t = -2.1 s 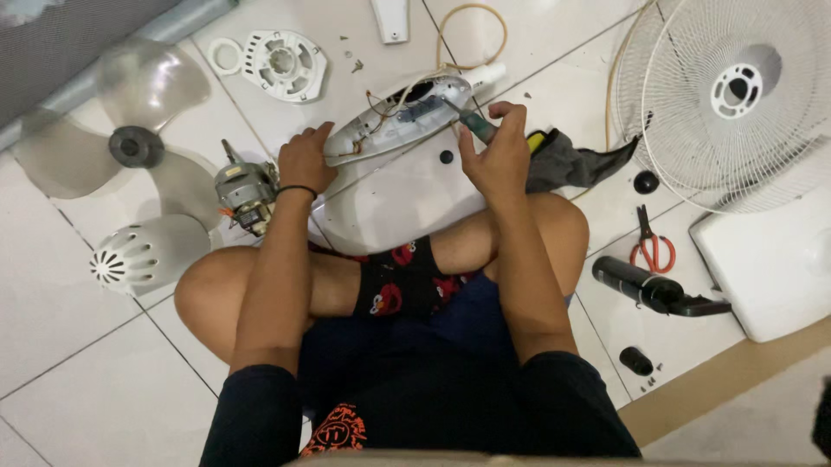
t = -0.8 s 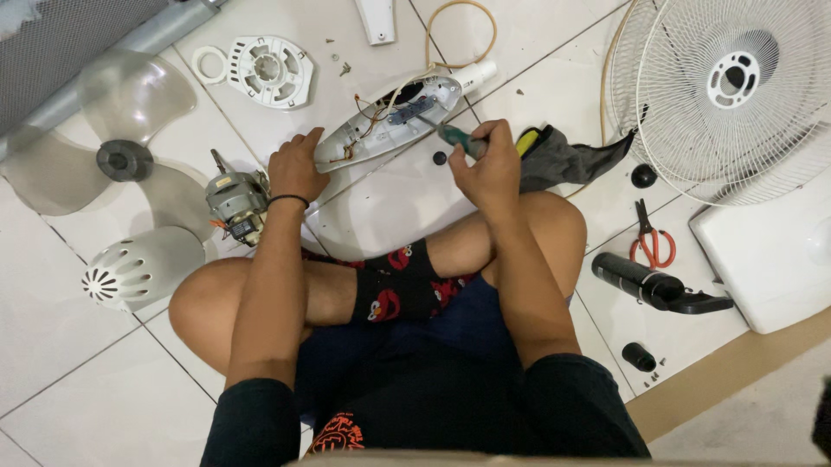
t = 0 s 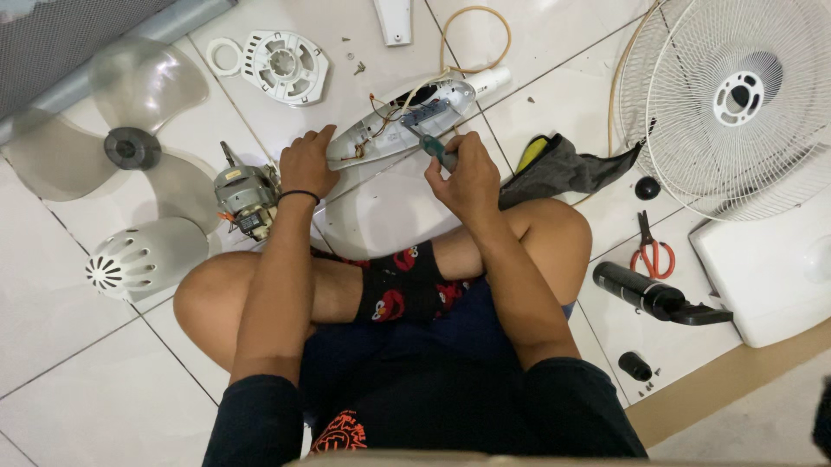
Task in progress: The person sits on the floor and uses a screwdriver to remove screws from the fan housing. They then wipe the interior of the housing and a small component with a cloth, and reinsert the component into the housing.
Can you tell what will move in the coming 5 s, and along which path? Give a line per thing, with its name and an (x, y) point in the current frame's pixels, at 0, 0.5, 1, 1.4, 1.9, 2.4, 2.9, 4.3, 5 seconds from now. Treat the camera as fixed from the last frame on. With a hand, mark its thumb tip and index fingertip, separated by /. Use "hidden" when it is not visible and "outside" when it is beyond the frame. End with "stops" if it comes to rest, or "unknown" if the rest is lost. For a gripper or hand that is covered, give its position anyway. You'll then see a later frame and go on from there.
green-handled screwdriver: (432, 145) (437, 144) (407, 133) (405, 127) (407, 130) hidden hidden (409, 126) (407, 136)
right hand: (435, 158)/(455, 147) (437, 152)/(460, 141) (398, 165)/(408, 152) (408, 155)/(405, 148) (411, 155)/(406, 149) (408, 139)/(416, 129) (402, 144)/(410, 142) (418, 149)/(406, 142) (420, 153)/(408, 141)

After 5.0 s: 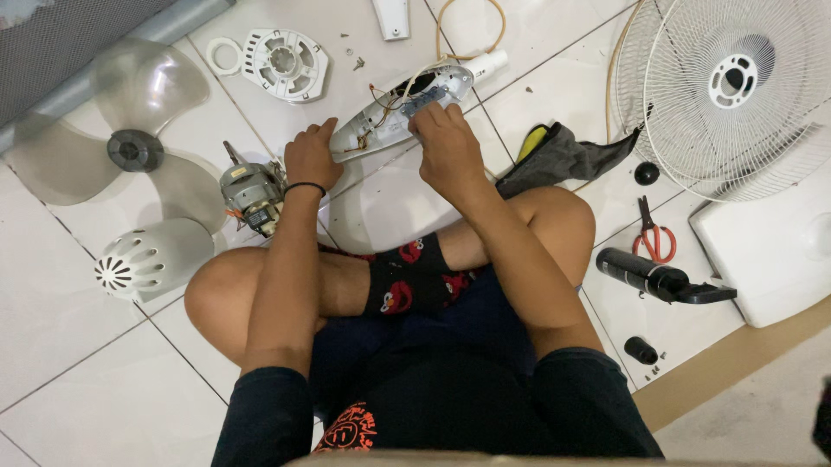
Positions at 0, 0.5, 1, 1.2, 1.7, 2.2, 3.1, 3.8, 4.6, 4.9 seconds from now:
green-handled screwdriver: (413, 125) (418, 123) (416, 128) (419, 129) (423, 130) (424, 133) (417, 129) (423, 131) (448, 139) (504, 148)
right hand: (426, 141)/(414, 129) (417, 138)/(423, 116) (415, 146)/(422, 129) (410, 155)/(424, 127) (410, 145)/(435, 112) (409, 154)/(431, 122) (435, 144)/(420, 128) (428, 147)/(426, 130) (465, 156)/(468, 142) (525, 168)/(543, 148)

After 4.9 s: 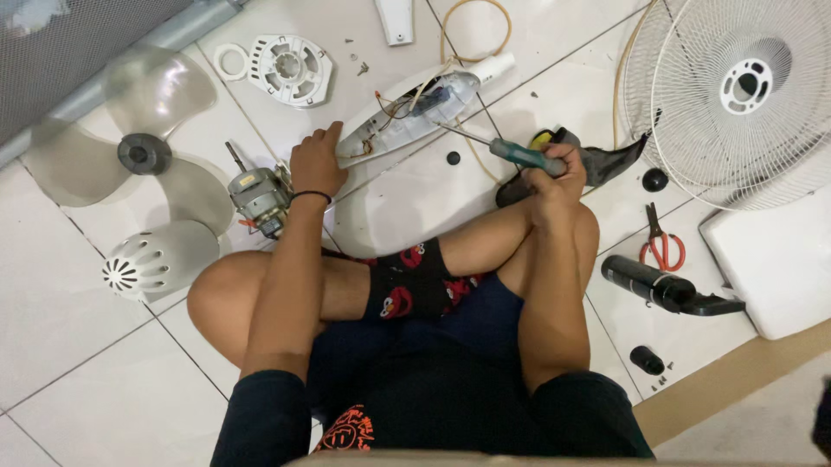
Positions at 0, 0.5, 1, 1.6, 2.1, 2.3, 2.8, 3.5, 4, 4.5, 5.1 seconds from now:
green-handled screwdriver: (509, 150) (514, 146) (510, 160) (510, 154) (538, 134) (529, 133) (504, 129) (482, 159) (505, 158) stops
white fan housing: (408, 117) (414, 122) (426, 121) stops
left hand: (340, 171)/(337, 125) (352, 176)/(338, 119) (432, 158)/(436, 152) (424, 168)/(427, 167) (449, 167)/(444, 154) (471, 147)/(461, 125) (434, 171)/(429, 157) (426, 177)/(426, 169) (425, 180)/(415, 174) (454, 116)/(453, 94) (451, 112)/(449, 103)
right hand: (531, 171)/(549, 151) (539, 162)/(554, 146) (536, 171)/(551, 152) (537, 163)/(548, 145) (558, 150)/(576, 136) (539, 149)/(560, 134) (520, 144)/(533, 130) (508, 163)/(515, 144) (539, 145)/(551, 134) (524, 139)/(555, 138) (526, 135)/(550, 135)

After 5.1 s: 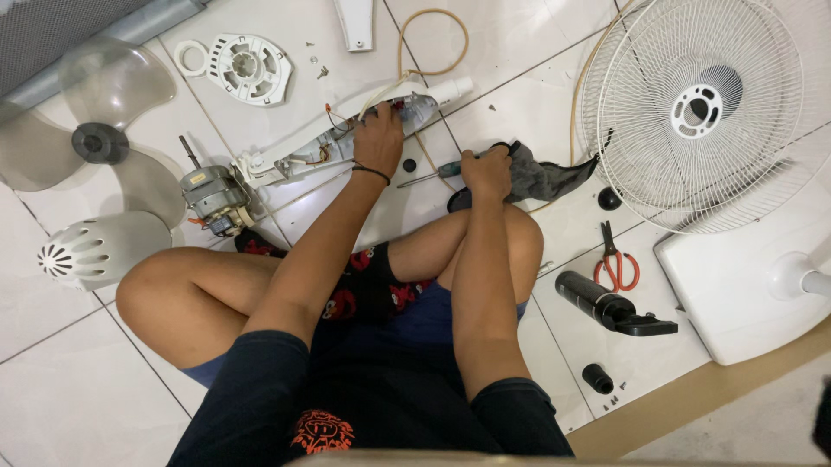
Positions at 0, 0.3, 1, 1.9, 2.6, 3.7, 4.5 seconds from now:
green-handled screwdriver: (445, 171) (444, 172) (447, 175) (419, 179) (420, 171) stops
blue-grey push-button switch unit: (384, 112) (385, 117) (393, 142) (319, 140) (197, 145) (222, 122) (229, 123)
left hand: (390, 125)/(388, 117) (387, 128)/(387, 112) (392, 152)/(389, 137) (346, 164)/(328, 132) (206, 138)/(208, 140) (228, 128)/(195, 120) (307, 162)/(315, 122)
right hand: (466, 153)/(492, 155) (466, 152)/(491, 152) (465, 153)/(488, 151) (463, 151)/(485, 150) (455, 156)/(484, 141) (458, 160)/(476, 135) (465, 155)/(485, 134)

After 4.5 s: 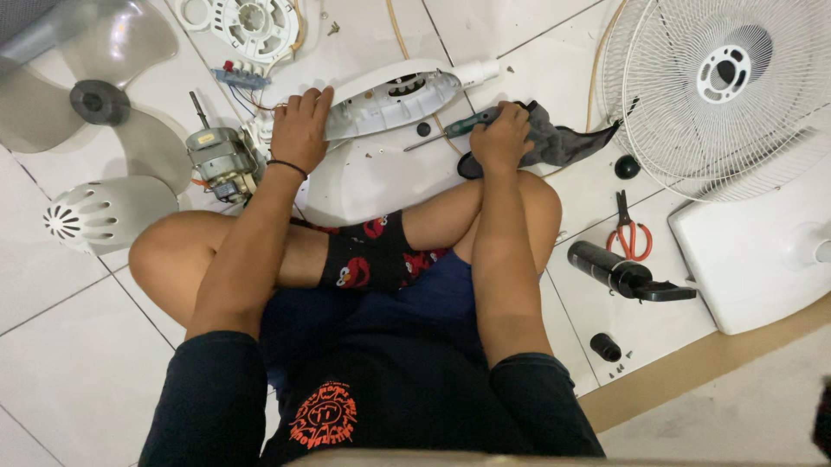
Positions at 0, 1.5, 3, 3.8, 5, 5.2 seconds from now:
white fan housing: (383, 104) (384, 95) (375, 77) (376, 70) (380, 80) (377, 68)
grey and yellow cloth: (552, 140) (552, 140) (408, 88) (415, 89) (404, 86) (412, 93)
left hand: (318, 133)/(328, 90) (320, 142)/(329, 83) (327, 142)/(329, 75) stops
right hand: (482, 130)/(503, 107) (600, 246)/(629, 241) (372, 103)/(401, 69) (382, 93)/(389, 82) (376, 111)/(375, 95) (362, 124)/(350, 80)

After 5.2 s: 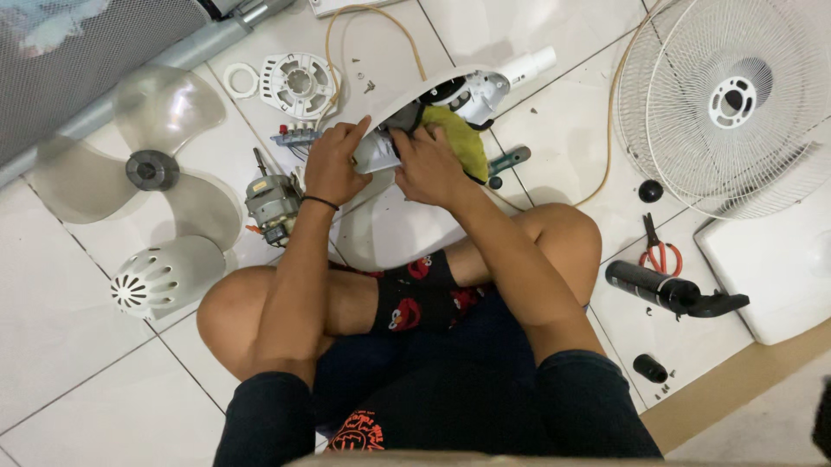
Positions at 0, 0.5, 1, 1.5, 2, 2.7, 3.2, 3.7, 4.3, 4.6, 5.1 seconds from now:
white fan housing: (423, 114) (425, 132) (423, 124) (426, 120) (427, 121) (427, 119) (430, 116) (431, 115) (424, 106) stops
grey and yellow cloth: (448, 134) (442, 148) (441, 141) (430, 148) (518, 123) (487, 139) (462, 150) (493, 124) (487, 72) (490, 93) (483, 128)
right hand: (402, 164)/(391, 127) (419, 174)/(405, 162) (440, 178)/(430, 163) (444, 165)/(437, 165) (507, 147)/(516, 127) (485, 167)/(480, 156) (464, 182)/(458, 171) (485, 151)/(484, 120) (489, 104)/(483, 60) (497, 106)/(494, 96) (511, 111)/(505, 97)

